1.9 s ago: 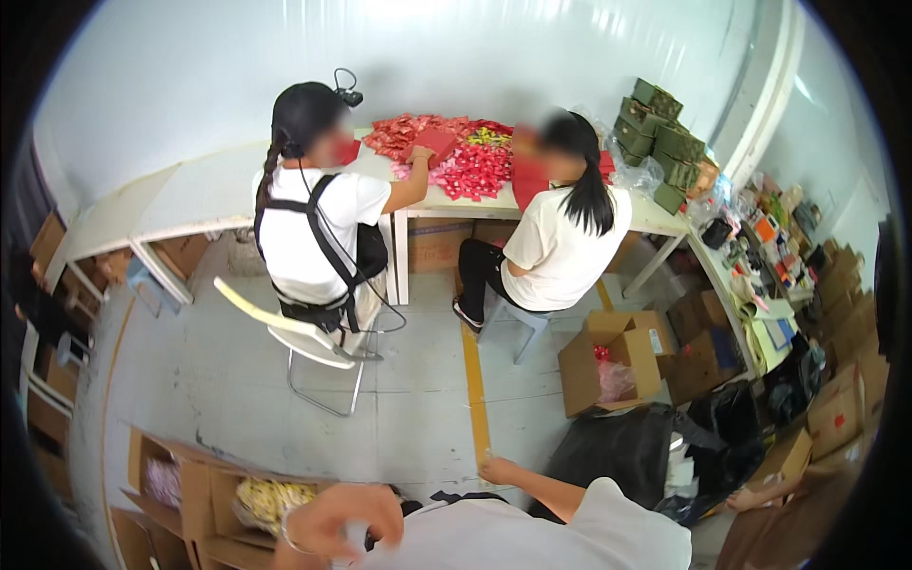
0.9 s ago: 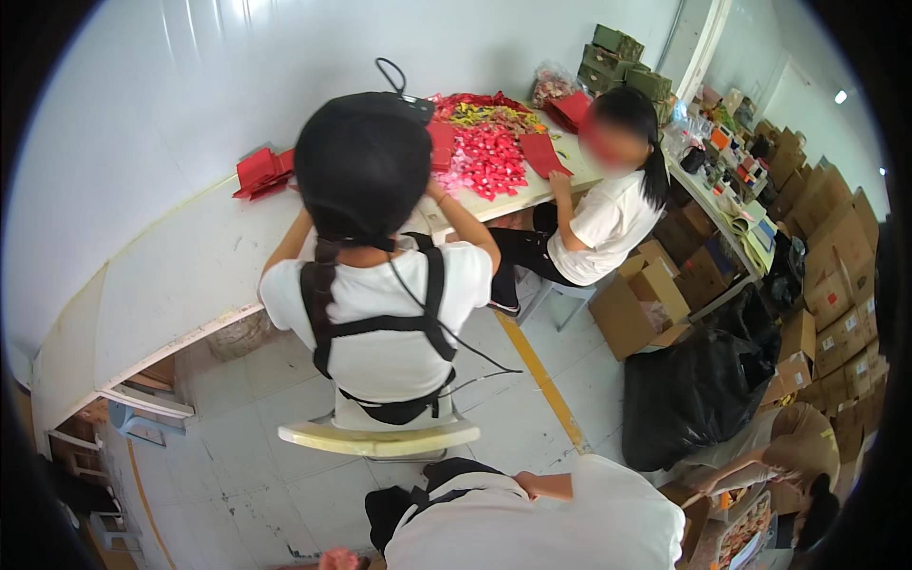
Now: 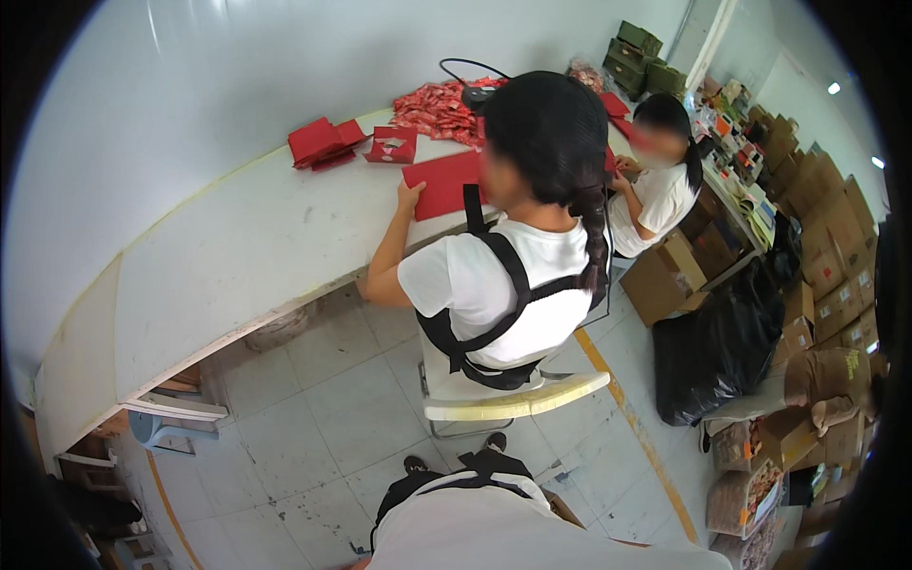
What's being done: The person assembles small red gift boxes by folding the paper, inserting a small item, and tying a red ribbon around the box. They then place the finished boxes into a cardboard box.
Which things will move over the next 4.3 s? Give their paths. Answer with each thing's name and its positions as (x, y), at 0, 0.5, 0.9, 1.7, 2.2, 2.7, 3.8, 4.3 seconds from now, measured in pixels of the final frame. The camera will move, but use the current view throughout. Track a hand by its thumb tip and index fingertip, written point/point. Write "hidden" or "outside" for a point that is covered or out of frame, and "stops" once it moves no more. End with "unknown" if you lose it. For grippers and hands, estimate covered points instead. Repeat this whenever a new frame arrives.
red gift box with candy: (392, 145) (392, 145) (392, 145) (392, 145) (392, 145) (392, 145) (291, 284) (293, 291)
right hand: (536, 515)/(536, 518) (530, 519)/(529, 522) (520, 529)/(518, 533) (488, 558)/(483, 561) (311, 398)/(311, 388) (375, 181)/(367, 202) (291, 300)/(287, 312) (280, 275)/(280, 294)

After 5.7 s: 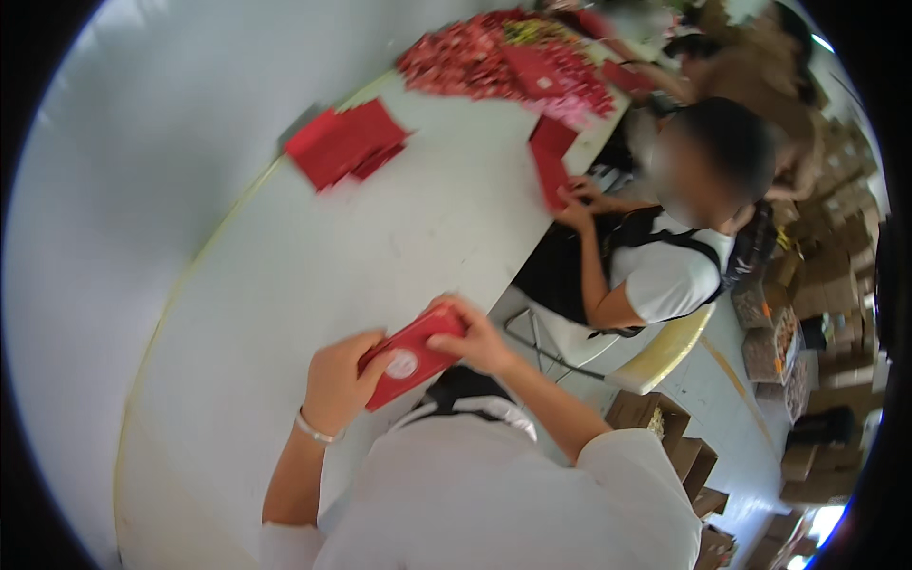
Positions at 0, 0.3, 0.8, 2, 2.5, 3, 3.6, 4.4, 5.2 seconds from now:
red gift box with candy: (410, 356) (387, 357) (385, 363) (391, 370) (400, 387) (356, 389) (344, 399) (348, 379) (308, 426)
red printed ribbon: hidden hidden hidden hidden hidden (162, 209) (322, 381) (348, 300) (336, 357)
blue-gray plastic stool: (303, 547) (303, 547) (303, 547) (303, 547) (303, 547) (303, 547) (303, 547) (296, 555) outside
left hand: (385, 358)/(384, 342) (368, 357)/(366, 349) (371, 373)/(366, 372) (387, 398)/(382, 401) (411, 392)/(403, 393) (365, 391)/(358, 390) (345, 377)/(338, 374) (306, 543)/(322, 538) outside
right hand: (420, 345)/(419, 317) (402, 353)/(397, 315) (419, 374)/(418, 353) (426, 146)/(442, 127) (389, 159)/(385, 144) (143, 222)/(121, 233) (356, 371)/(351, 368) (368, 350)/(380, 347) (337, 390)/(340, 357)

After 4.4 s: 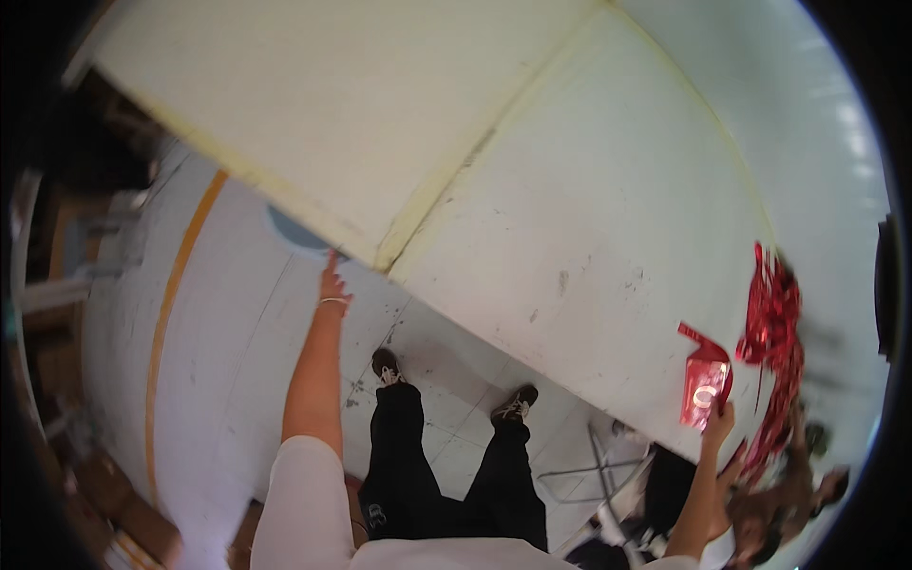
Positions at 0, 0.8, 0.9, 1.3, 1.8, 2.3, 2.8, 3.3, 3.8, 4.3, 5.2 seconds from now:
red gift box with candy: (705, 390) (710, 380) (708, 384) (708, 384) (708, 384) (708, 384) (708, 384) (705, 391) (700, 404) (696, 408) (707, 411)
red printed ribbon: (712, 352) (698, 360) (694, 363) (647, 391) (673, 485) (710, 434) (733, 415) (719, 431) (726, 408) (702, 438) (713, 417)
blue-gray plastic stool: (302, 232) (260, 346) (289, 364) (543, 437) (599, 456) hidden hidden hidden hidden hidden hidden
left hand: (332, 251)/(330, 264) (236, 354)/(218, 346) (262, 388)/(234, 372) (496, 434)/(469, 403) (549, 409)/(540, 385) (567, 393)/(560, 372) (591, 448)/(591, 431) (686, 394)/(719, 370) (695, 398)/(704, 388) (682, 416)/(689, 417) (694, 415)/(713, 400)
right hand: (715, 400)/(719, 411) (717, 395)/(724, 386) (716, 392)/(720, 381) (703, 445)/(709, 433) (728, 473)/(727, 465) (749, 396)/(749, 393) (799, 397)/(803, 391) (714, 383)/(713, 370) (769, 380)/(772, 372) (711, 414)/(710, 410) (712, 406)/(707, 405)

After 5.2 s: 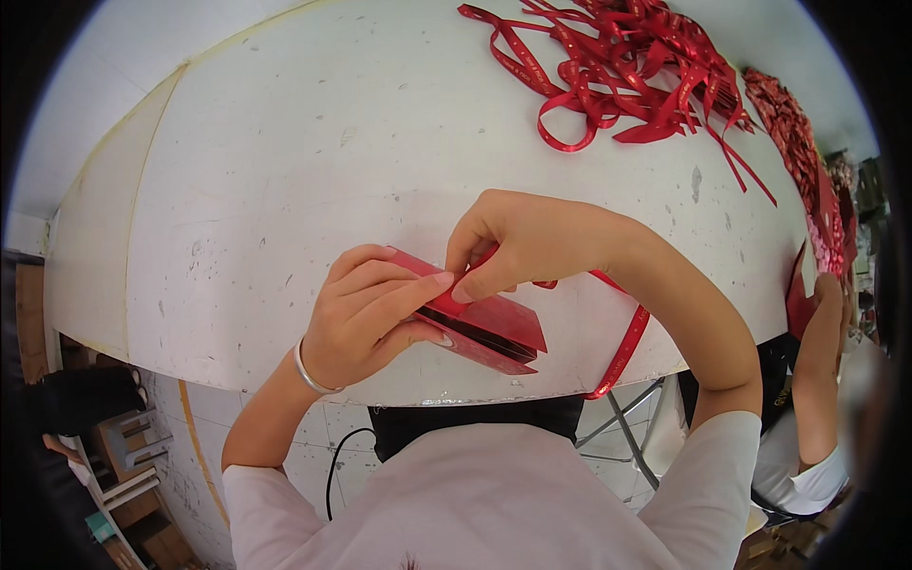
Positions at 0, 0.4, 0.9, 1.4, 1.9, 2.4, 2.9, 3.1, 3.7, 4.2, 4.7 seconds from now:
red gift box with candy: (462, 313) (464, 321) (461, 317) (460, 315) (462, 317) (469, 325) (469, 321) (468, 322) (453, 309) (428, 312) (455, 336)
red printed ribbon: (621, 289) (610, 278) (609, 275) (605, 273) (609, 277) (611, 276) (610, 275) (610, 278) (613, 284) (569, 320) (487, 340)
left hand: (446, 338)/(443, 284) (442, 335)/(441, 285) (434, 326)/(431, 291) (435, 325)/(433, 287) (433, 324)/(436, 285) (435, 320)/(435, 296) (441, 310)/(438, 285) (438, 315)/(429, 297) (436, 313)/(439, 310) (450, 257)/(439, 259) (466, 325)/(467, 235)
right hand: (472, 296)/(474, 297) (465, 296)/(467, 298) (465, 292)/(463, 289) (461, 277)/(460, 278) (472, 292)/(483, 294) (470, 319)/(480, 313) (469, 290)/(475, 290) (468, 297)/(469, 295) (453, 302)/(464, 298) (438, 315)/(424, 288) (476, 266)/(457, 324)

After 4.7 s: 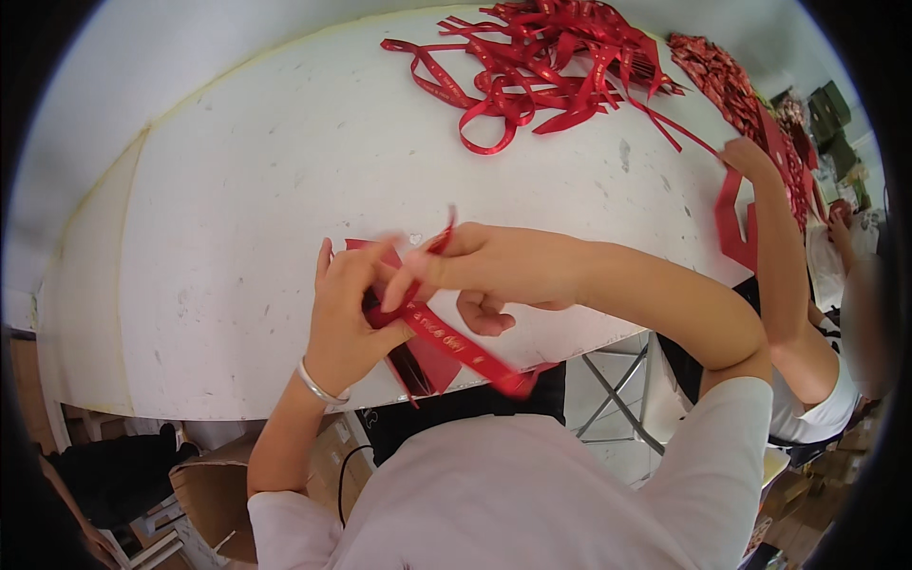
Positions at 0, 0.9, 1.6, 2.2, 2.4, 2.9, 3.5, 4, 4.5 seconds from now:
red printed ribbon: (442, 332) (469, 301) (448, 309) (437, 296) (445, 283) (465, 253) (411, 279) (479, 246) (508, 212)
left hand: (418, 320)/(402, 242) (414, 302)/(425, 292) (384, 307)/(403, 290) (409, 298)/(402, 279) (424, 307)/(410, 278) (410, 290)/(413, 275) (396, 277)/(413, 277) (438, 303)/(419, 285) (444, 303)/(426, 285)
right hand: (399, 260)/(403, 315) (518, 316)/(498, 291) (456, 293)/(462, 317) (517, 261)/(548, 272) (535, 247)/(589, 257) (464, 186)/(508, 201) (448, 305)/(416, 239) (559, 205)/(534, 180) (628, 113)/(616, 102)

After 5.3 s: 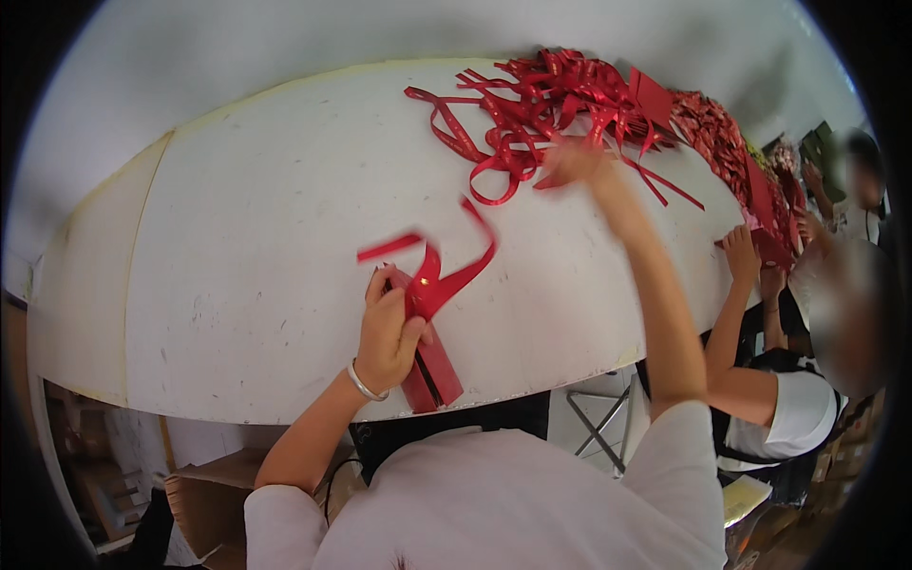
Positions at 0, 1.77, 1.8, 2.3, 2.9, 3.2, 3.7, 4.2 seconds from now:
red gift box with candy: (420, 346) (442, 335) (446, 332) (454, 338) (434, 332) (432, 325) (447, 325) (451, 326)
red printed ribbon: (432, 285) (428, 297) (426, 298) (438, 311) (431, 304) (433, 308) (442, 322) (411, 321)
left hand: (415, 311)/(423, 316) (432, 299)/(441, 316) (428, 294)/(440, 311) (444, 334)/(443, 321) (433, 325)/(436, 308) (423, 321)/(433, 308) (392, 314)/(400, 316) (414, 322)/(432, 332)
right hand: (551, 166)/(537, 164) (465, 326)/(483, 327) (468, 332)/(487, 332) (462, 321)/(448, 299) (451, 307)/(446, 316) (465, 300)/(488, 316) (512, 324)/(540, 338) (454, 329)/(459, 320)

